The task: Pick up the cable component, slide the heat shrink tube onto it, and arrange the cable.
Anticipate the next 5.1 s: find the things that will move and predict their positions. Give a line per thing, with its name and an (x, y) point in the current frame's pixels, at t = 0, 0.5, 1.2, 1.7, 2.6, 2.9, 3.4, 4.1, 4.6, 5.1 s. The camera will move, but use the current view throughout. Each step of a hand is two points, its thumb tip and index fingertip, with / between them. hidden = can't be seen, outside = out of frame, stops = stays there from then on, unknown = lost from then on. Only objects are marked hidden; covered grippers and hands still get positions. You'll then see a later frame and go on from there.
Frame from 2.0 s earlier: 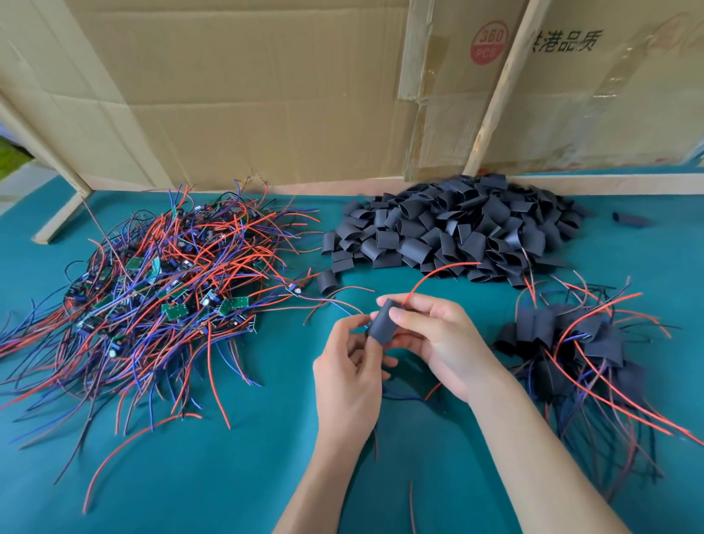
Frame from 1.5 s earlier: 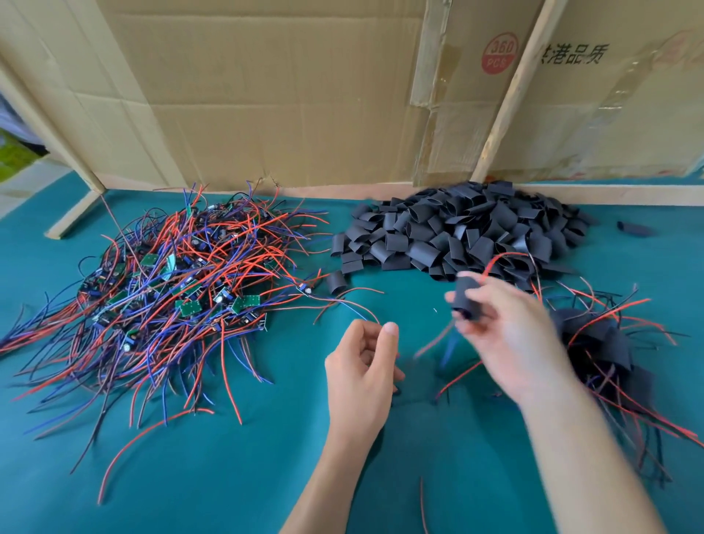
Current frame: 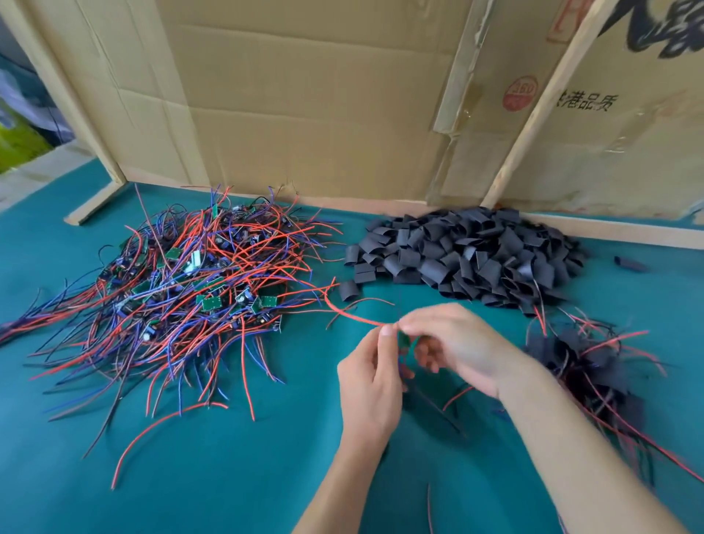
small circuit board with red and blue wires: (403, 342) (391, 357) (389, 355) (390, 353) (399, 357) (402, 358) (402, 357) (393, 353) (409, 351) (405, 345)
black heat shrink tube: hidden (435, 268) (445, 270) (413, 313) (474, 291) (474, 291) (471, 290) (424, 309) (431, 312) (418, 317)
left hand: (387, 328)/(407, 348) (382, 341)/(399, 341) (376, 344)/(398, 330) (382, 349)/(407, 346) (389, 350)/(413, 358) (391, 352)/(415, 360) (391, 349)/(414, 359) (388, 349)/(408, 342) (411, 361)/(418, 346) (399, 357)/(408, 343)
right hand: (405, 331)/(391, 345) (440, 273)/(435, 266) (447, 273)/(456, 266) (418, 316)/(399, 304) (479, 295)/(472, 278) (474, 291)/(477, 291) (474, 289)/(473, 286) (428, 310)/(433, 290) (430, 319)/(431, 311) (422, 323)/(419, 319)

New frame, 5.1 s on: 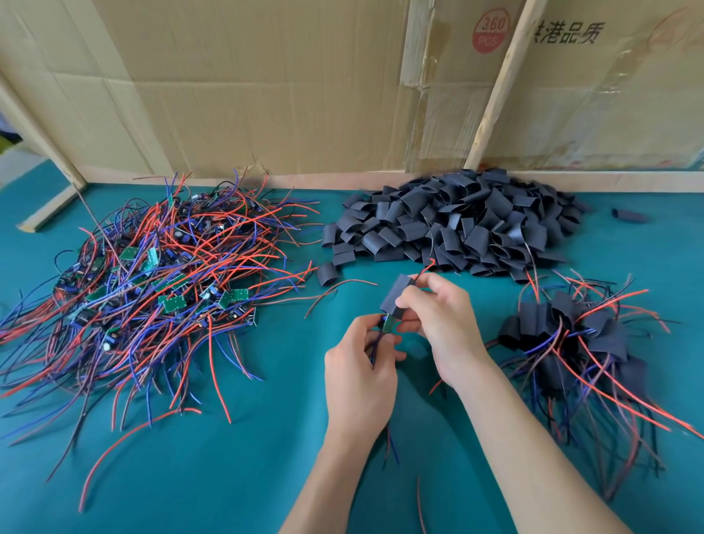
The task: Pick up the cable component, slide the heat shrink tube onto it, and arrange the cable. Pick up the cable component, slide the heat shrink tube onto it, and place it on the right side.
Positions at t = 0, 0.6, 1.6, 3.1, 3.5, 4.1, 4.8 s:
small circuit board with red and blue wires: (385, 327) (387, 329) (394, 330) (574, 311) stops
black heat shrink tube: (398, 296) (401, 303) (399, 311) (572, 304) stops
small circuit board with red and blue wires: (236, 296) (236, 296) (236, 296) (235, 299) (315, 281) (378, 344) (373, 338)
left hand: (382, 340)/(390, 324) (384, 345)/(392, 334) (382, 346)/(389, 348) unknown
right hand: (402, 302)/(400, 298) (402, 302)/(402, 289) (392, 309)/(399, 304) (235, 309)/(239, 290) (315, 296)/(310, 281) (420, 285)/(404, 286) (388, 302)/(396, 298)

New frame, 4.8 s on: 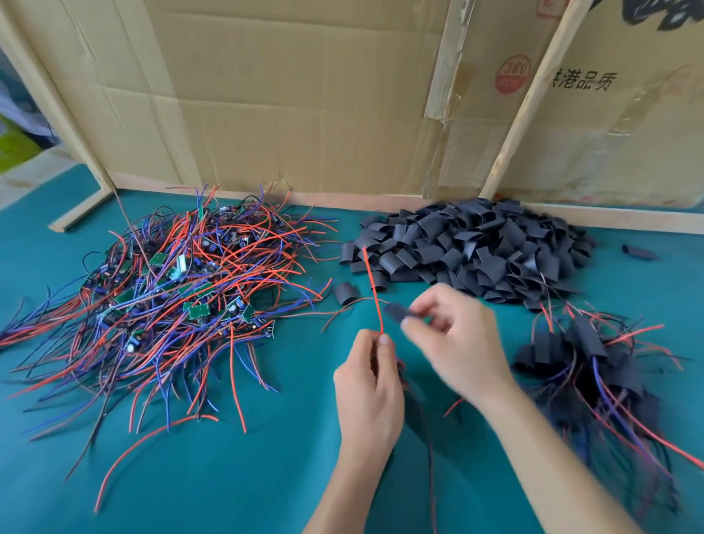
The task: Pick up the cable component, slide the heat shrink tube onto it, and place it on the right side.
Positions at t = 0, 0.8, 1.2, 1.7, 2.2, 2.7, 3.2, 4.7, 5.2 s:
small circuit board with red and blue wires: (389, 359) (404, 370) (418, 376) (417, 373) (409, 361) (413, 353) (423, 362) (541, 360) (541, 360)
black heat shrink tube: (400, 314) (483, 303) (520, 287) (492, 293) (438, 325) (423, 331) (430, 339) (540, 354) (540, 354)
left hand: (381, 336)/(390, 361) (410, 355)/(403, 378) (430, 364)/(415, 383) (430, 363)/(416, 381) (414, 373)/(413, 344) (412, 367)/(416, 364) (416, 374)/(422, 377) (400, 365)/(385, 384) unknown
right hand: (406, 324)/(414, 321) (489, 297)/(487, 290) (535, 287)/(533, 297) (506, 290)/(509, 301) (442, 320)/(439, 318) (429, 319)/(431, 324) (431, 328)/(434, 327) (290, 317)/(286, 305) (258, 335)/(273, 314)

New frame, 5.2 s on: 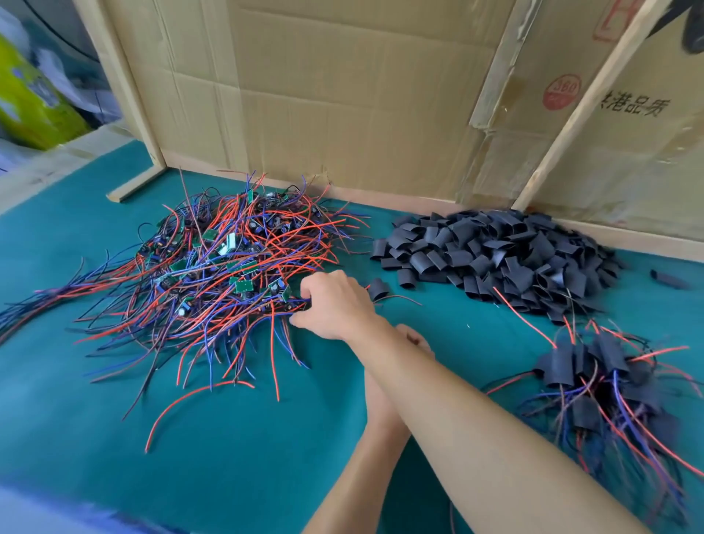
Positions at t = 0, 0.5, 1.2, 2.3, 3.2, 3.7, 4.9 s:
small circuit board with red and blue wires: (301, 309) (369, 278) (401, 345) (399, 351) (405, 355) (409, 351) (434, 341)
black heat shrink tube: (377, 290) (377, 290) (377, 290) (441, 258) (455, 252) (420, 295) (443, 329)
right hand: (294, 315)/(307, 297) (372, 271)/(371, 276) (407, 294)/(397, 291) (440, 254)/(447, 256) (462, 246)/(464, 254) (424, 286)/(434, 271) (444, 314)/(450, 312)

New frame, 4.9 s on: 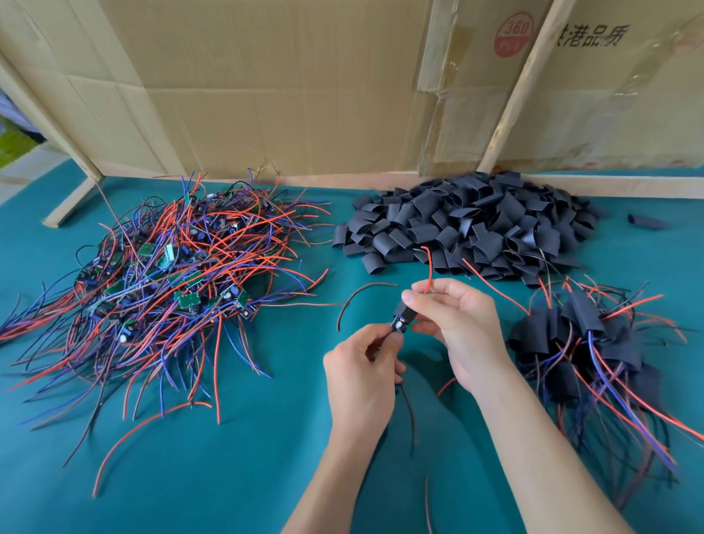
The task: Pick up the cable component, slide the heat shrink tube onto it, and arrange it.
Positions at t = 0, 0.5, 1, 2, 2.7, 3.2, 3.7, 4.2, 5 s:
small circuit board with red and blue wires: (399, 325) (397, 330) (420, 323) hidden hidden hidden hidden hidden hidden
black heat shrink tube: (407, 312) (399, 321) (420, 318) hidden hidden hidden hidden hidden hidden
small circuit board with red and blue wires: hidden hidden hidden (236, 303) (308, 237) (368, 323) (369, 337) (373, 341) (377, 328)
black heat shrink tube: (373, 262) (373, 262) (373, 262) (373, 262) (373, 262) (373, 262) (370, 261) (393, 209) (390, 301)
left hand: (391, 338)/(403, 337) (395, 332)/(402, 350) (407, 330)/(406, 355) unknown
right hand: (406, 295)/(414, 292) (384, 308)/(393, 308) (408, 310)/(412, 306) (220, 305)/(245, 301) (295, 235)/(300, 245) (363, 309)/(362, 327) (357, 267)/(377, 265) (390, 211)/(393, 195) (387, 305)/(383, 293)

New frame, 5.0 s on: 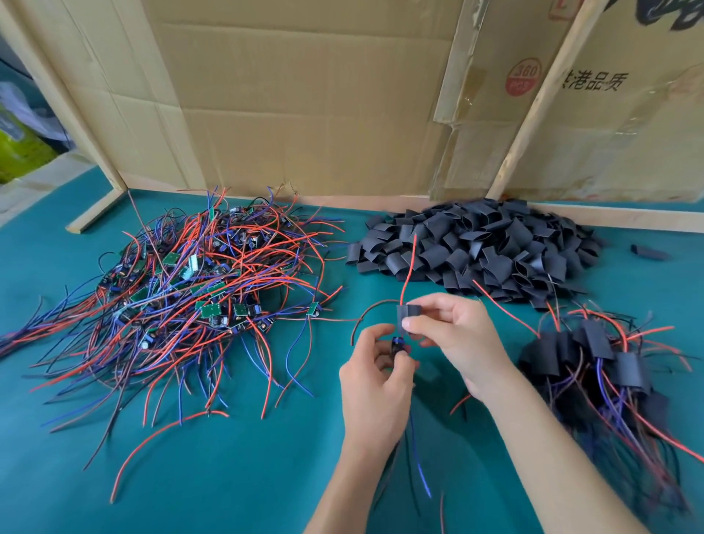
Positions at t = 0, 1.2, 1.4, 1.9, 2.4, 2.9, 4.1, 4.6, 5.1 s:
small circuit board with red and blue wires: (397, 345) (418, 348) (416, 353) (565, 343) hidden hidden hidden hidden hidden
black heat shrink tube: (410, 318) (428, 336) (420, 345) (564, 336) hidden hidden hidden hidden hidden
small circuit board with red and blue wires: (313, 309) (313, 309) (313, 309) (313, 309) (313, 309) (327, 297) (380, 355) stops
black heat shrink tube: hidden hidden hidden hidden hidden hidden (412, 256) (404, 304) (433, 303)
left hand: (404, 353)/(401, 333) (407, 355)/(415, 352) (406, 349)/(399, 353) (410, 349)/(407, 369) (407, 349)/(409, 367) (404, 355)/(404, 372) (371, 336)/(391, 341) (372, 331)/(395, 341) (379, 334)/(402, 343)
right hand: (407, 322)/(403, 311) (426, 330)/(431, 331) (412, 337)/(421, 337) (539, 317)/(566, 316) (372, 296)/(370, 292) (324, 295)/(322, 297) (418, 266)/(408, 247) (397, 317)/(399, 298) (432, 304)/(442, 295)

